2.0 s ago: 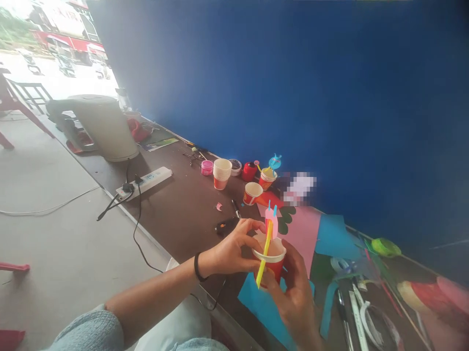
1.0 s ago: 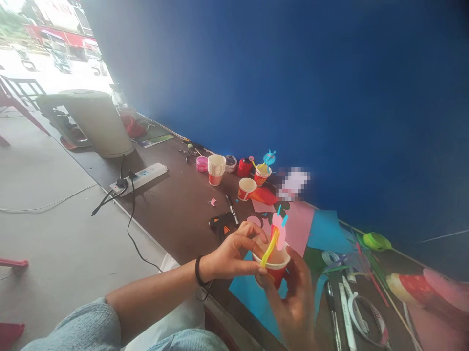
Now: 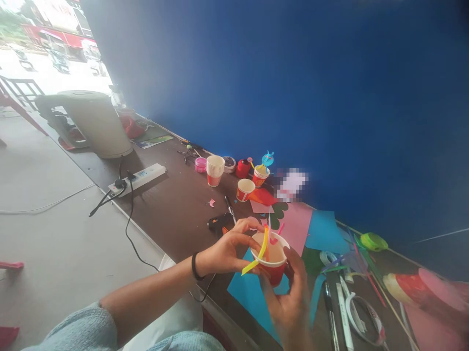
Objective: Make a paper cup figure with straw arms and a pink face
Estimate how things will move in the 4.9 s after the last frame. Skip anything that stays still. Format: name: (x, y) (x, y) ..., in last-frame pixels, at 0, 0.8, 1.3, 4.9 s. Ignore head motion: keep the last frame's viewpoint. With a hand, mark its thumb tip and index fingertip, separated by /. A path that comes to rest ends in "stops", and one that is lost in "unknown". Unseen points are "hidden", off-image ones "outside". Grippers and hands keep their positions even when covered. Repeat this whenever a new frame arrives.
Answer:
red paper cup figure with pink face and straw arms: (271, 260) (268, 262) (222, 211) (240, 236)
left hand: (262, 285)/(263, 259) (261, 275)/(264, 260) (218, 223)/(214, 216) (244, 253)/(241, 243)
right hand: (262, 271)/(283, 249) (261, 270)/(278, 250) (243, 261)/(255, 238) unknown

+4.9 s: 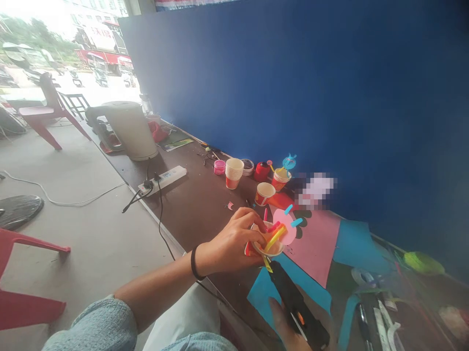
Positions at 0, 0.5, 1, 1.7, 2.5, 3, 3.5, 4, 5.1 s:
red paper cup figure with pink face and straw arms: (264, 243) (266, 240) (251, 227) (216, 211) (231, 229) (257, 246) (264, 252) (250, 256) (239, 266)
black hot glue gun: hidden hidden (307, 297) (244, 230) hidden hidden hidden hidden hidden
left hand: (269, 262)/(266, 251) (267, 259)/(263, 249) (252, 245)/(242, 237) (211, 223)/(209, 218) (219, 244)/(219, 233) (239, 264)/(246, 245) (241, 273)/(248, 248) (244, 228)/(257, 227) (245, 252)/(251, 248)

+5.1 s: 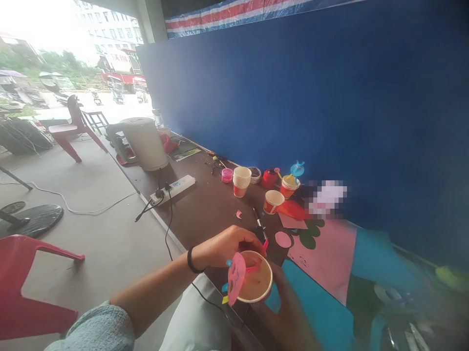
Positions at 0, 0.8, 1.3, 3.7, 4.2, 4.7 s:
red paper cup figure with pink face and straw arms: (251, 278) (245, 277) (239, 282) (255, 281) (258, 282) (261, 286)
black hot glue gun: hidden hidden hidden (292, 278) (299, 290) (307, 305)
left hand: (257, 262)/(263, 259) (253, 263)/(256, 259) (247, 262)/(247, 257) (266, 280)/(264, 272) (269, 279)/(266, 271) (269, 274)/(271, 275)
right hand: (253, 296)/(257, 263) (247, 298)/(250, 263) (250, 297)/(256, 254) (274, 281)/(271, 277) unknown

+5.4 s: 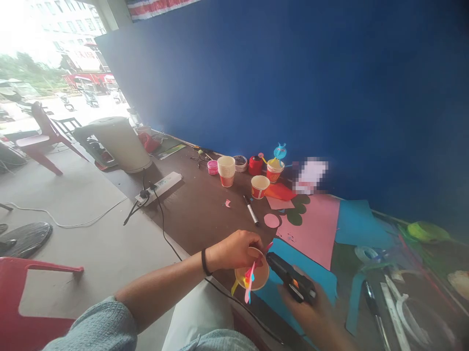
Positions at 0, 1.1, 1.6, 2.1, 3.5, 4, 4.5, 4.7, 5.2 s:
red paper cup figure with pink face and straw arms: (251, 270) (250, 271) (252, 272) (252, 273) (231, 254) (189, 242) (239, 257) (265, 269) (301, 292)
black hot glue gun: (291, 278) (292, 287) (296, 284) (292, 285) hidden (241, 212) stops
left hand: (258, 258)/(261, 257) (258, 256)/(261, 257) (256, 257)/(262, 258) (255, 258)/(261, 259) (242, 243)/(243, 237) (205, 232)/(205, 225) (251, 253)/(252, 239) (278, 262)/(277, 251) (309, 279)/(310, 272)
right hand: (284, 280)/(283, 282) (284, 292)/(285, 299) (285, 284)/(284, 288) (283, 286)/(287, 301) unknown

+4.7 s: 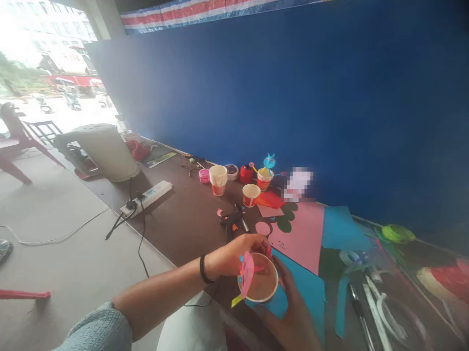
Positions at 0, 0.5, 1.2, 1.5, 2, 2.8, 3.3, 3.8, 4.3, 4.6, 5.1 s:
red paper cup figure with pink face and straw arms: (259, 279) (293, 300) (303, 309) (302, 305) (325, 274) (306, 255) (305, 257) (304, 254) (300, 245) (301, 255) (295, 249)
left hand: (271, 271)/(269, 260) (300, 287)/(301, 280) (325, 301)/(308, 286) (315, 290)/(319, 289) (297, 244)/(306, 239) (318, 274)/(308, 241) (313, 283)/(306, 241) (315, 278)/(304, 238) (309, 269)/(298, 230) (306, 275)/(299, 233) (309, 273)/(297, 229)
right hand: (262, 300)/(274, 258) (289, 316)/(293, 278) (296, 326)/(301, 284) (300, 328)/(300, 287) (312, 282)/(327, 264) (327, 262)/(331, 244) (315, 236)/(311, 230) (315, 232)/(311, 227) (331, 232)/(325, 219) (311, 256)/(307, 248) (304, 239)/(302, 235)

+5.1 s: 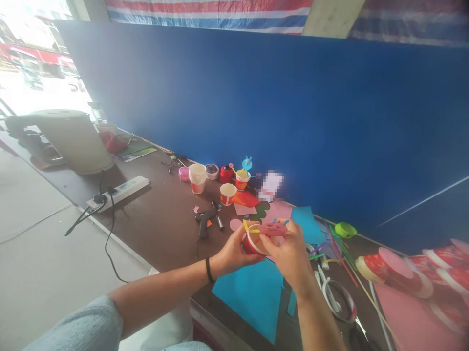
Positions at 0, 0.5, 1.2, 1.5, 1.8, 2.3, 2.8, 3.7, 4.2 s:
red paper cup figure with pink face and straw arms: (256, 241) (257, 240) (265, 235) (272, 234) (280, 231) (292, 207) (293, 200) (294, 204) (311, 207)
left hand: (265, 260)/(260, 224) (267, 259)/(260, 224) (273, 239)/(267, 221) (279, 242)/(273, 224) (284, 236)/(279, 218) (299, 197)/(297, 186) (303, 187)/(293, 186) (275, 209)/(273, 197) (231, 192)/(232, 177)

